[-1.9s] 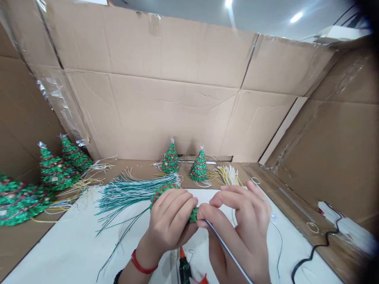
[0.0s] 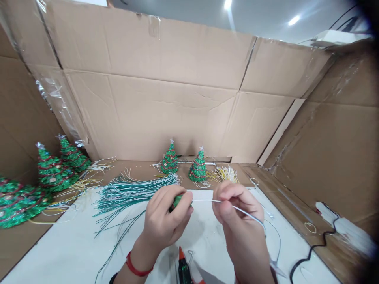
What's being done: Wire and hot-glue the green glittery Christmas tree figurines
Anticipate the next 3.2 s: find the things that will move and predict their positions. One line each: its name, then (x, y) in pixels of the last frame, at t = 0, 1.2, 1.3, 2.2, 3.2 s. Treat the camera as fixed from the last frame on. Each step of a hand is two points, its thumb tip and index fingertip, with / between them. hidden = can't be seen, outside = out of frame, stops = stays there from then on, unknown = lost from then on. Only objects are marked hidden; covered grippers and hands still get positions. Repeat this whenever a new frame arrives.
green glittery Christmas tree figurine: (174, 204) (175, 207) (176, 206) (175, 204) (184, 209)
clear star topper with green-white wire: (249, 215) (247, 238) (236, 252) (222, 212) (205, 199)
left hand: (187, 206)/(195, 197) (189, 212)/(197, 200) (191, 212)/(197, 199) (187, 207)/(196, 198) (199, 216)/(201, 200)
right hand: (219, 202)/(220, 205) (201, 207)/(200, 208) (193, 205)/(192, 205) (197, 203)/(202, 209) (198, 201)/(197, 198)

